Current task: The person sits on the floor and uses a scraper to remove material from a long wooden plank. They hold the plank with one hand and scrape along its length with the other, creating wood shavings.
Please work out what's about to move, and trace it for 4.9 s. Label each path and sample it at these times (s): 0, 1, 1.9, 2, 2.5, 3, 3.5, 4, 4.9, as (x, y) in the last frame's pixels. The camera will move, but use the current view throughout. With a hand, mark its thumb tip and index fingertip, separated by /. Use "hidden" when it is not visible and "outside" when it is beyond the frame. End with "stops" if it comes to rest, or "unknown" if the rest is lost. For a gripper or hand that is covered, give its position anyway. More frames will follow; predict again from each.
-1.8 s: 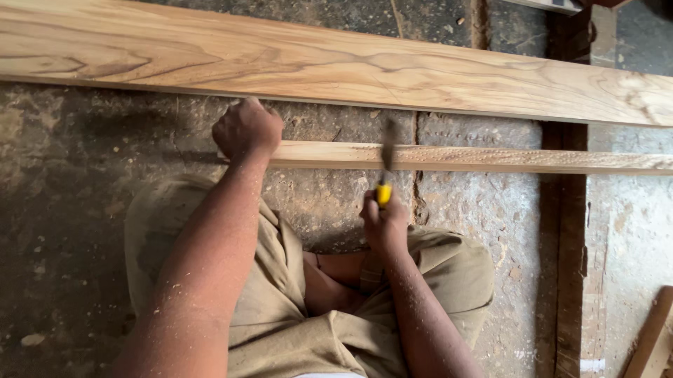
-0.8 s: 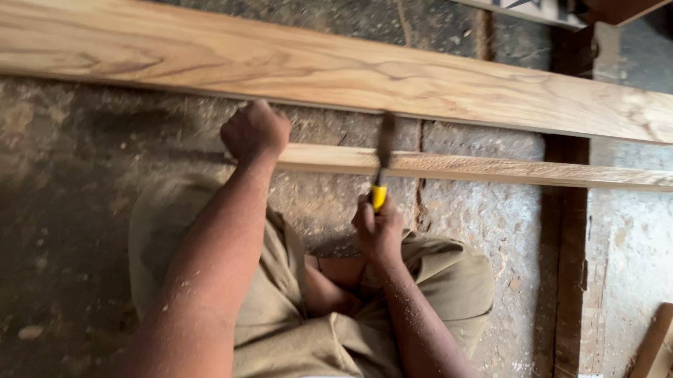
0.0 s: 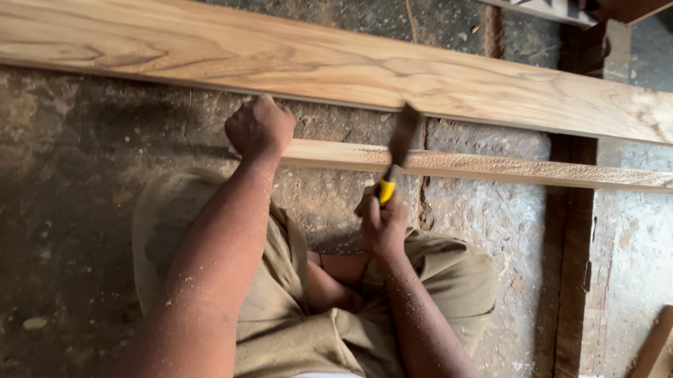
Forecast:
wide-bladed scraper with yellow handle: (390, 172) (376, 175) (382, 175) (411, 184) (393, 186) (363, 168) (381, 173) (392, 179) (381, 170)
right hand: (369, 193)/(368, 192) (369, 203)/(371, 206) (370, 204)/(370, 207) (388, 199)/(382, 200) (374, 199)/(374, 197) (359, 197)/(363, 202) (361, 195)/(360, 198) (371, 192)/(362, 197) (374, 196)/(376, 198)

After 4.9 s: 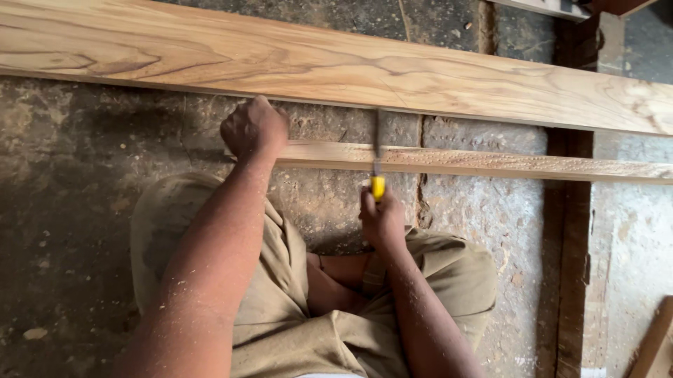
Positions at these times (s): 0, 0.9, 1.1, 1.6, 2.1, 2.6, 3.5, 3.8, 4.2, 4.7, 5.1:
wide-bladed scraper with yellow handle: (376, 170) (369, 171) (362, 175) (354, 175) (358, 168) (377, 172) (374, 183) (374, 178) (375, 177) (363, 183) (355, 175)
left hand: (278, 111)/(269, 119) (278, 109)/(271, 121) (278, 112)/(271, 124) (275, 116)/(273, 132) (282, 110)/(271, 126) (276, 117)/(271, 132) (277, 117)/(273, 130) (275, 119)/(270, 133) (277, 118)/(272, 131) (277, 115)/(273, 128) (277, 115)/(273, 126)
right hand: (369, 196)/(371, 199) (355, 199)/(354, 207) (355, 196)/(355, 204) (346, 203)/(348, 200) (351, 195)/(353, 204) (356, 189)/(351, 193) (354, 192)/(354, 196) (350, 193)/(349, 196) (351, 195)/(348, 199) (347, 197)/(345, 200) (341, 192)/(337, 194)

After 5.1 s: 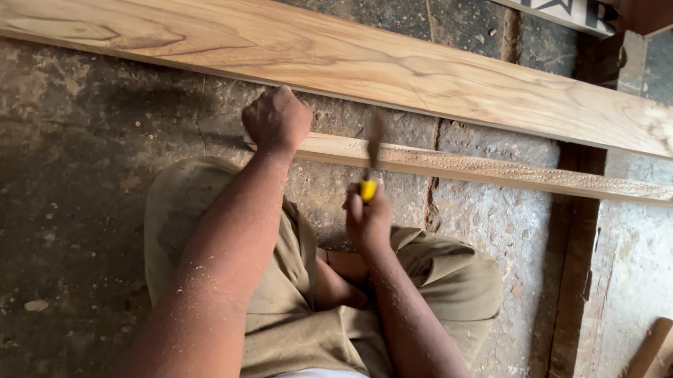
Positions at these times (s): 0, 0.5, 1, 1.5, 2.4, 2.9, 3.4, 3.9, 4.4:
wide-bladed scraper with yellow handle: (370, 174) (357, 165) (371, 173) (382, 191) (347, 172) (358, 164) (392, 172) (386, 199) (400, 215)
left hand: (297, 108)/(291, 119) (283, 85)/(277, 101) (298, 103)/(293, 117) (295, 109)/(291, 122) (296, 110)/(293, 126) (302, 103)/(293, 118) (299, 107)/(294, 120) stops
right hand: (355, 190)/(351, 192) (352, 191)/(357, 203) (352, 197)/(350, 197) (365, 201)/(358, 204) (347, 197)/(351, 202) (347, 188)/(347, 191) (369, 191)/(363, 194) (365, 210)/(357, 210) (369, 208)/(361, 210)

